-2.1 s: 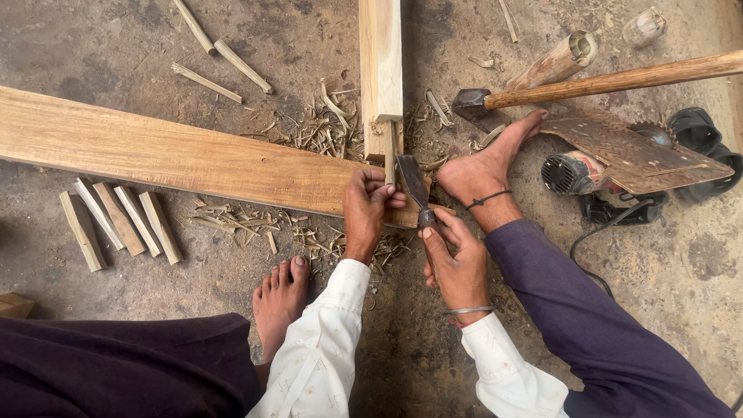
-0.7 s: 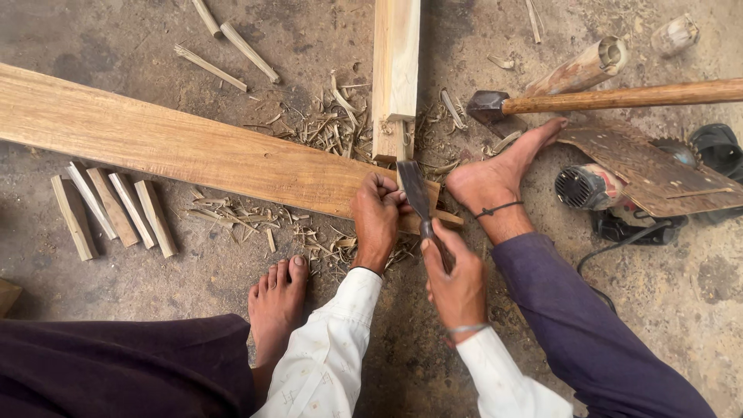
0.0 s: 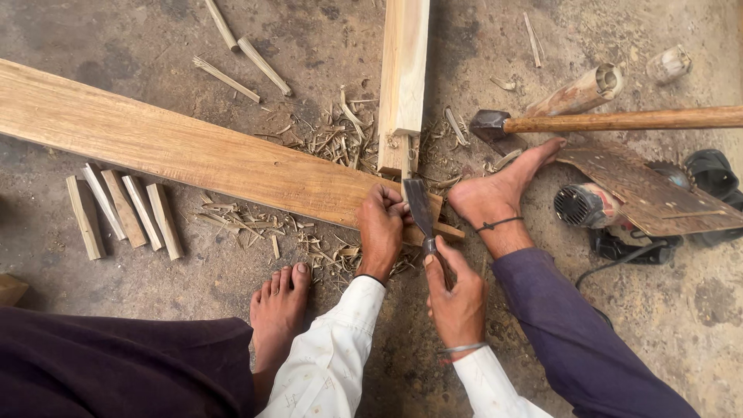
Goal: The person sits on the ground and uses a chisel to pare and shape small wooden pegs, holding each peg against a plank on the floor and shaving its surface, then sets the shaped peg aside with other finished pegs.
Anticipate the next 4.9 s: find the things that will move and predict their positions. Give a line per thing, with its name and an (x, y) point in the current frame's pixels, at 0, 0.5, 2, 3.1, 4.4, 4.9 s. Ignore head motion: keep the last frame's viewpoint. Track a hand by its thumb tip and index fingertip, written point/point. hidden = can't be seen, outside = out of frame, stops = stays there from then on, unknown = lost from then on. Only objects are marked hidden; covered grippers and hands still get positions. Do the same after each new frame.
steel chisel with dark handle: (428, 236) (426, 192) (430, 216) (420, 205) (437, 228) (427, 235)
right hand: (428, 248)/(434, 228) (424, 213)/(429, 197) (428, 240)/(434, 218) (423, 212)/(428, 195) (439, 251)/(445, 230) (425, 263)/(434, 238)

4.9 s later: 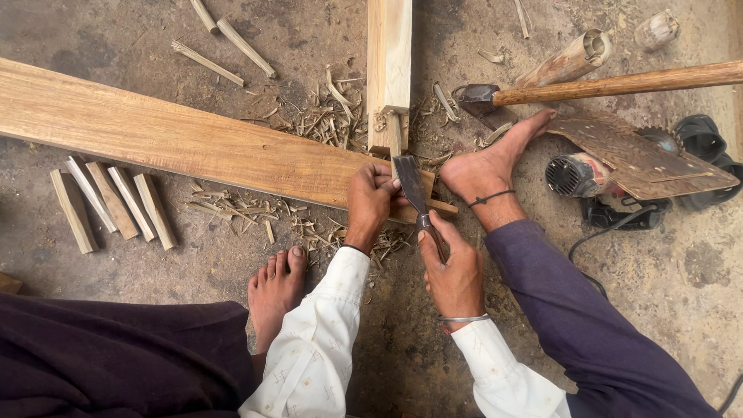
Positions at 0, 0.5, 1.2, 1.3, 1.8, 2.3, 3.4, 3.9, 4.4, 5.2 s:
steel chisel with dark handle: (421, 211) (422, 213) (420, 205) (421, 207) (418, 194) (415, 195) (422, 193) (421, 206) (417, 209) (414, 191)
right hand: (421, 239)/(429, 215) (422, 230)/(428, 206) (420, 220)/(425, 198) (421, 227)/(425, 207) (420, 217)/(427, 198) (417, 204)/(424, 184) (425, 208)/(428, 193) (421, 227)/(428, 205) (416, 241)/(424, 215) (411, 218)/(419, 195)

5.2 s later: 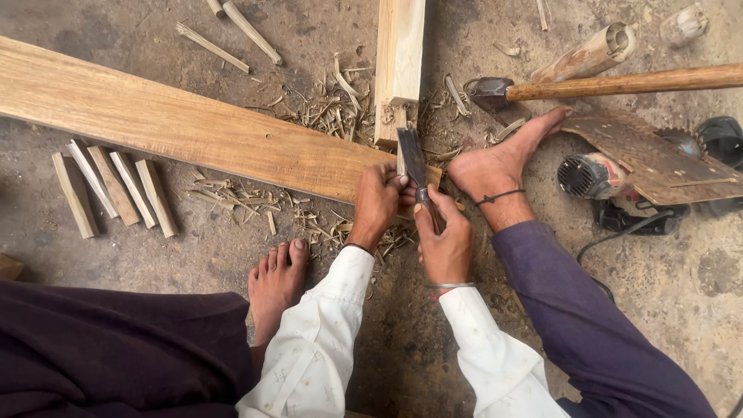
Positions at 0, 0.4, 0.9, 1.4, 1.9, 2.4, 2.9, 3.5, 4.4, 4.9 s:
steel chisel with dark handle: (421, 187) (428, 198) (424, 189) (424, 169) (424, 188) (425, 185) (423, 178) (422, 177) (422, 163) (432, 188)
left hand: (403, 174)/(413, 169) (406, 174)/(413, 171) (405, 172)/(412, 167) (405, 175)/(412, 170) (406, 174)/(413, 168) (407, 175)/(416, 169) (404, 174)/(413, 170) (406, 171)/(415, 166) (407, 174)/(411, 168) (405, 173)/(399, 159)
right hand: (417, 216)/(427, 192) (426, 228)/(434, 204) (419, 207)/(426, 186) (421, 200)/(430, 179) (424, 207)/(433, 185) (423, 210)/(431, 190) (421, 202)/(428, 182) (420, 201)/(428, 181) (417, 176)/(426, 158) (431, 218)/(441, 192)

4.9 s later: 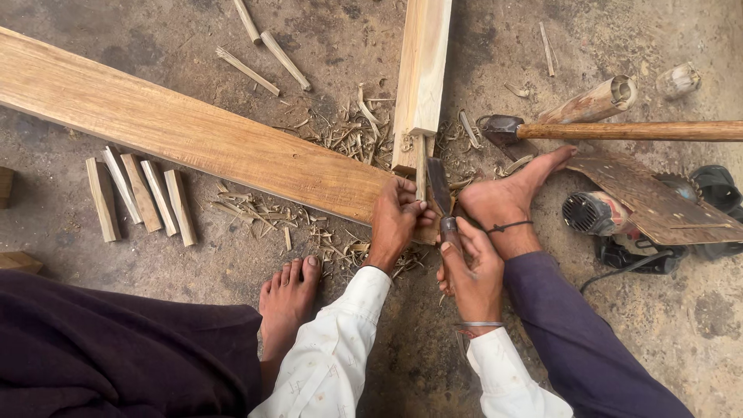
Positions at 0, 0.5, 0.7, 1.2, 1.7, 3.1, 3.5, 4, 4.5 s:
steel chisel with dark handle: (447, 215) (441, 230) (441, 241) (436, 212) (440, 223) (460, 198) (436, 218) (434, 232) (433, 235)
left hand: (421, 199)/(415, 186) (418, 201)/(412, 191) (416, 199)/(412, 192) (419, 198)/(412, 191) (419, 199)/(413, 191) (419, 196)/(419, 171) (417, 193)/(414, 176) (414, 191)/(410, 185) (414, 195)/(410, 188)
right hand: (445, 244)/(455, 220) (441, 259)/(450, 232) (439, 264)/(447, 237) (435, 242)/(442, 219) (439, 239)/(446, 215) (461, 211)/(462, 197) (437, 241)/(440, 221) (430, 262)/(438, 239) (431, 251)/(437, 228)

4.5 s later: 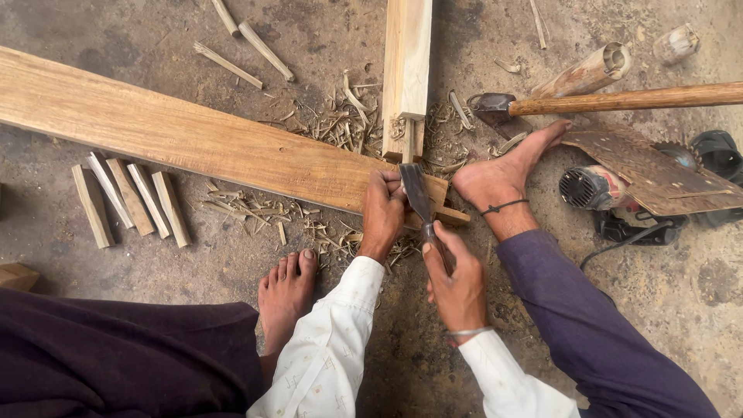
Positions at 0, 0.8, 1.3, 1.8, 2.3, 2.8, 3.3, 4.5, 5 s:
steel chisel with dark handle: (427, 222) (429, 209) (429, 181) (427, 177) (432, 198) (433, 221) (430, 196) (429, 200) (431, 180)
right hand: (426, 238)/(431, 214) (427, 227)/(434, 205) (428, 205)/(433, 185) (424, 192)/(431, 175) (434, 218)/(439, 201) (433, 253)/(439, 230) (427, 225)/(434, 204) (430, 207)/(434, 189) (432, 201)/(439, 182)

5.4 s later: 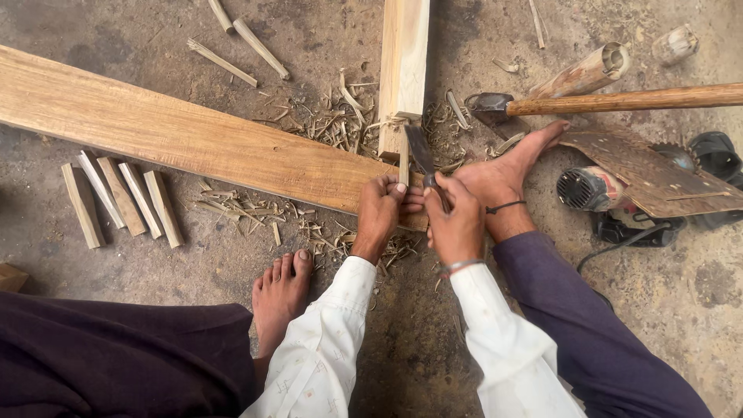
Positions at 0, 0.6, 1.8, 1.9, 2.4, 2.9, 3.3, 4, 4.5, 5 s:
steel chisel with dark handle: (428, 174) (427, 197) (424, 187) (426, 171) (442, 176) (426, 200) (429, 200) (433, 229) (428, 204) (435, 185)
right hand: (430, 194)/(435, 177) (428, 212)/(432, 193) (422, 198)/(429, 181) (423, 193)/(430, 176) (445, 188)/(448, 175) (425, 223)/(433, 205) (433, 223)/(436, 204) (434, 252)/(438, 231) (429, 235)/(433, 218) (433, 209)/(438, 191)

